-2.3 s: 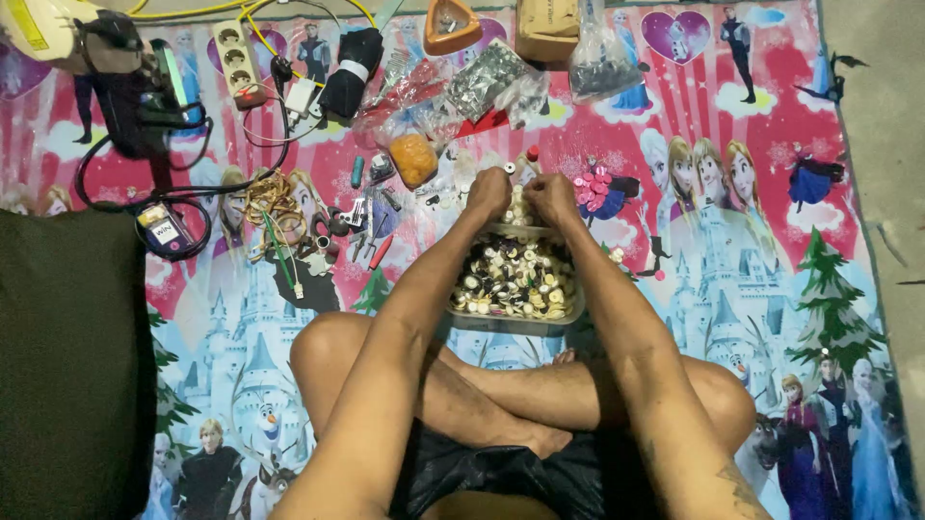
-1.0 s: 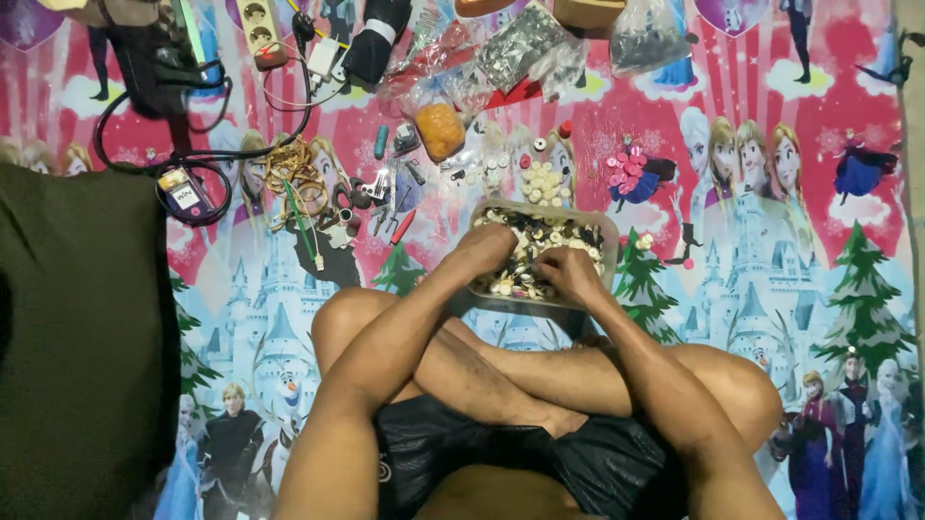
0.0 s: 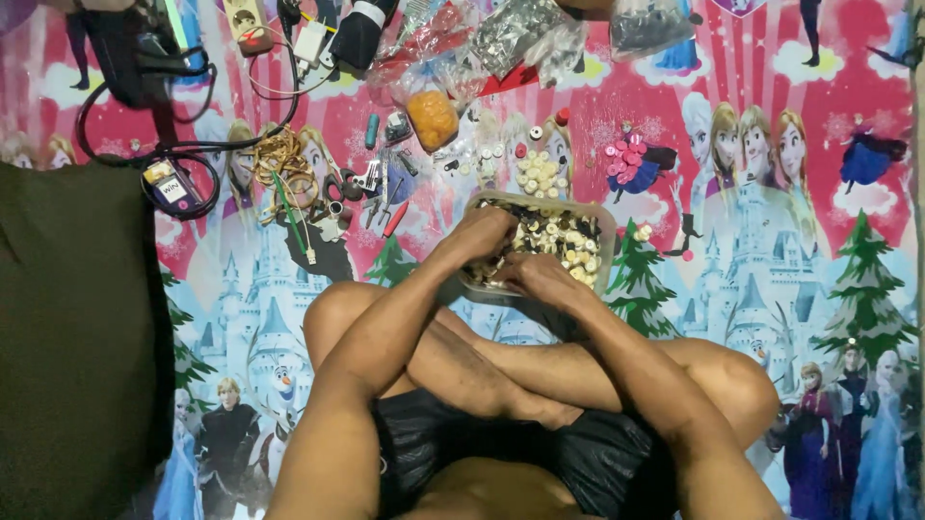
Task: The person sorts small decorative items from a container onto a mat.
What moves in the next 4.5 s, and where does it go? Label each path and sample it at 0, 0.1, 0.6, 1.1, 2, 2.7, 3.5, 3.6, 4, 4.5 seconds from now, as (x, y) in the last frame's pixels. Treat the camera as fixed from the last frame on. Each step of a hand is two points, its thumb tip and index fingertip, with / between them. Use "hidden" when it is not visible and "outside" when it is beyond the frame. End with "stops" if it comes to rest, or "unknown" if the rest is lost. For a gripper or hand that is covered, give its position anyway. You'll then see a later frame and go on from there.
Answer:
cream round button: hidden hidden (526, 248) (533, 238) (531, 230) (531, 229) (533, 229) (532, 228) (555, 189) (546, 153)
left hand: (503, 243)/(507, 247) (510, 241)/(509, 242) (517, 232)/(524, 221) (526, 239)/(531, 231) (527, 221)/(533, 217) (525, 223)/(530, 212) (533, 229)/(531, 226) (532, 229)/(531, 225) (520, 213)/(524, 216) (515, 217)/(518, 221)
right hand: (503, 285)/(493, 284) (502, 285)/(497, 283) (525, 253)/(523, 246) (536, 232)/(534, 227) (534, 228)/(538, 218) (530, 233)/(531, 219) (532, 233)/(535, 219) (531, 232)/(536, 220) (551, 197)/(553, 187) (542, 166)/(545, 159)

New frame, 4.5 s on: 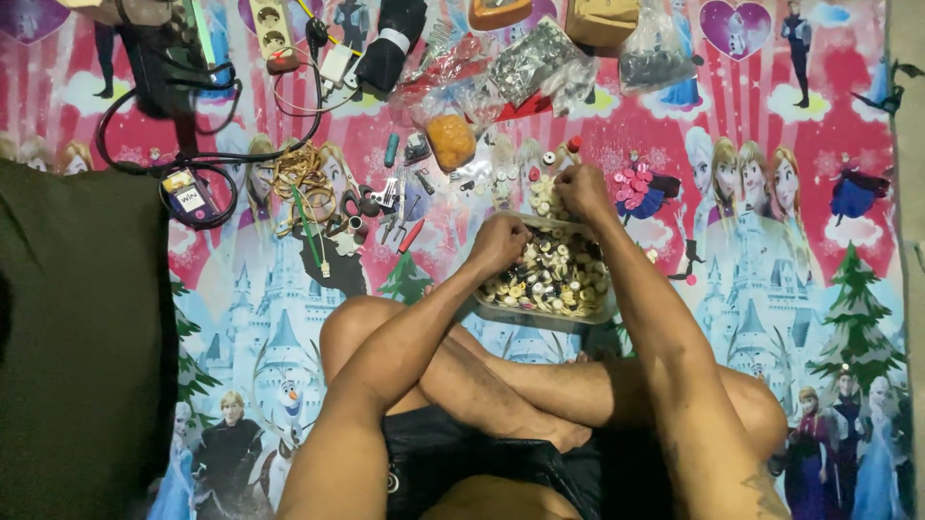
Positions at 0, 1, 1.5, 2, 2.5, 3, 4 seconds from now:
left hand: (531, 238)/(533, 242) (518, 221)/(520, 223) (536, 245)/(538, 247) (528, 245)/(532, 238) (515, 231)/(523, 224) (529, 245)/(535, 243) (536, 240)/(539, 233)
right hand: (554, 191)/(556, 184) (532, 262)/(532, 252) (542, 258)/(544, 248) (551, 249)/(551, 238) (536, 261)/(543, 258) (553, 253)/(545, 251) (544, 254)/(546, 234)

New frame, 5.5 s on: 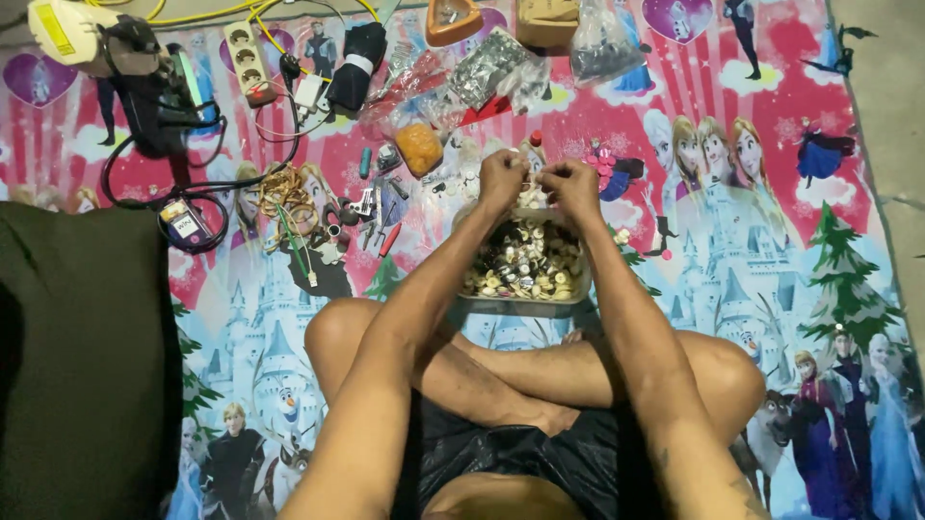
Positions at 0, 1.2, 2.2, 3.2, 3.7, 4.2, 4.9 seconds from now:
small white button: hidden (524, 210) (561, 197) stops
left hand: (526, 162)/(524, 160) (525, 212)/(526, 211) (494, 228)/(496, 233) (496, 228)/(496, 233) (489, 225)/(490, 224) (491, 250)/(492, 249) (506, 243)/(508, 244)
right hand: (537, 173)/(546, 170) (525, 211)/(528, 204) (568, 192)/(569, 192) (573, 215)/(575, 212) (538, 254)/(537, 249) (530, 256)/(531, 252) (538, 234)/(538, 232)

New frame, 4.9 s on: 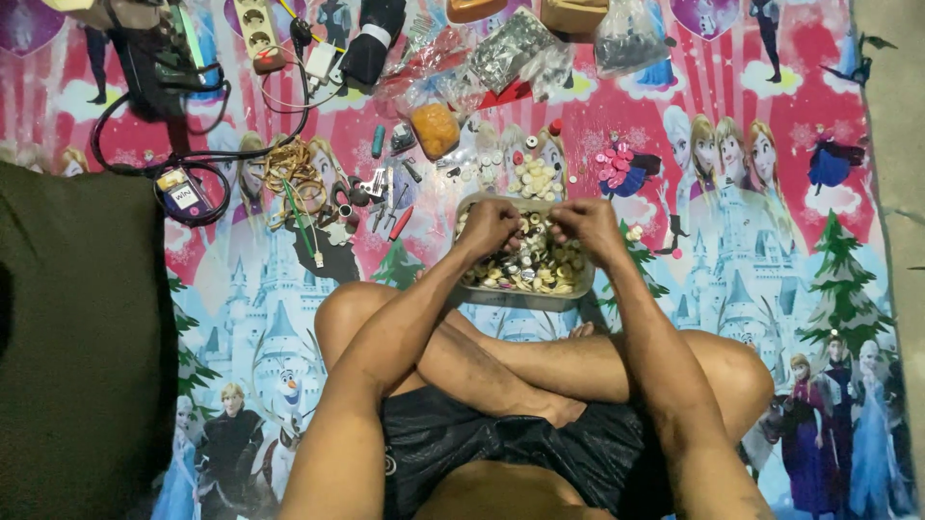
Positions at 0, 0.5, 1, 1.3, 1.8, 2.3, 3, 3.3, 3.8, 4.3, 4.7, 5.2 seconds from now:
yellowish round button: hidden hidden hidden (530, 220) (526, 222) (526, 222) (580, 151) (562, 138) (569, 135) stops
left hand: (521, 222)/(523, 223) (508, 221)/(513, 219) (507, 218)/(512, 218) (514, 221)/(516, 220) (520, 219)/(520, 218) (522, 220)/(522, 220) (525, 215)/(526, 217) (521, 213)/(524, 217) (517, 211)/(521, 212) (561, 233)/(566, 229) (553, 227)/(553, 225) (517, 217)/(516, 213)
right hand: (555, 215)/(554, 212) (551, 226)/(551, 226) (533, 226)/(536, 223) (540, 222)/(538, 219) (534, 227)/(538, 212) (540, 221)/(534, 211) (579, 148)/(582, 143) (564, 138)/(565, 130) (576, 156)/(574, 153) (579, 222)/(579, 218) (579, 221)/(578, 218) (553, 233)/(551, 230)

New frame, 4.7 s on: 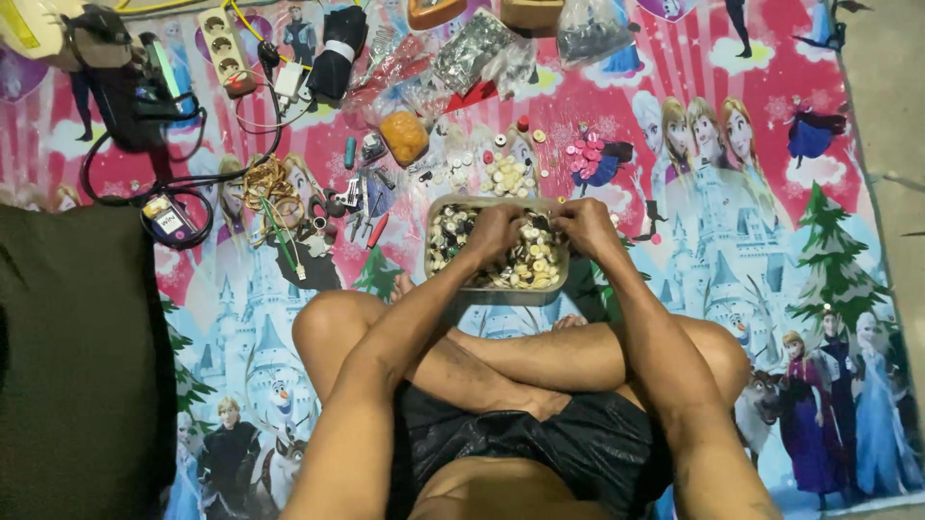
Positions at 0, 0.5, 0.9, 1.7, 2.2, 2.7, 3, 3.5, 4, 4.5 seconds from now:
cream round button: hidden hidden (498, 231) (506, 222) (512, 164) (507, 163) hidden hidden hidden hidden
left hand: (528, 230)/(529, 228) (487, 225)/(487, 220) (491, 227)/(497, 220) (510, 224)/(509, 216) (511, 173)/(514, 166) (512, 173)/(519, 165) (493, 219)/(499, 216) (510, 261)/(508, 253) (505, 238)/(511, 244) (505, 224)/(516, 224)
right hand: (553, 223)/(553, 220) (535, 235)/(534, 231) (521, 234)/(521, 220) (514, 227)/(514, 217) (542, 184)/(533, 174) (544, 191)/(538, 184) (542, 244)/(539, 241) (539, 239)/(539, 236) (527, 239)/(528, 236) (523, 226)/(524, 220)

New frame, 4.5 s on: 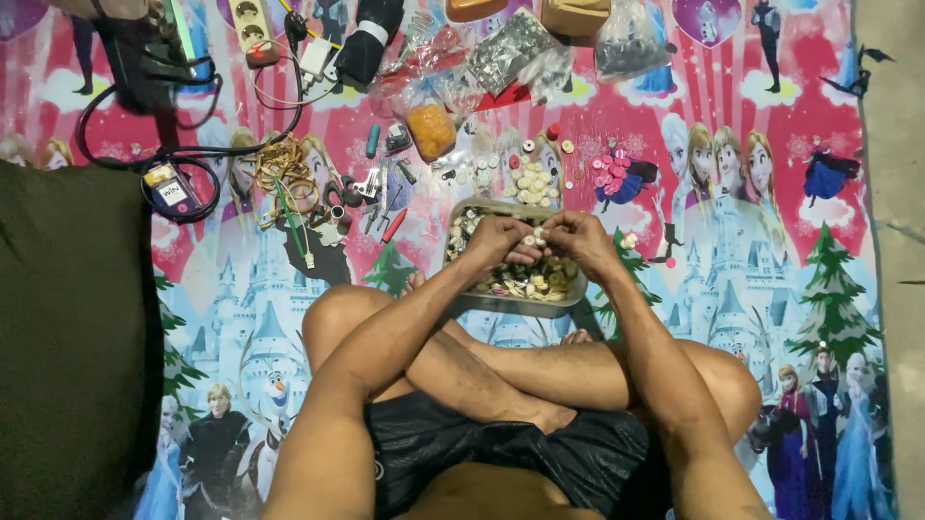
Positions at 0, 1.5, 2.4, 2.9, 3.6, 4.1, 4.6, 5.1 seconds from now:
cream round button: (532, 240) (540, 173) hidden hidden hidden hidden hidden hidden
left hand: (525, 230)/(535, 231) (539, 181)/(540, 174) (528, 241)/(531, 236) (539, 245)/(540, 239) (524, 223)/(524, 220) (522, 226)/(524, 221) (532, 239)/(535, 230) (535, 237)/(537, 227)
right hand: (544, 234)/(545, 228) (578, 235)/(576, 230) (568, 255)/(569, 255) (544, 241)/(542, 241) (546, 259)/(547, 253) (557, 260)/(568, 233) (547, 235)/(547, 228) (543, 239)/(546, 222)

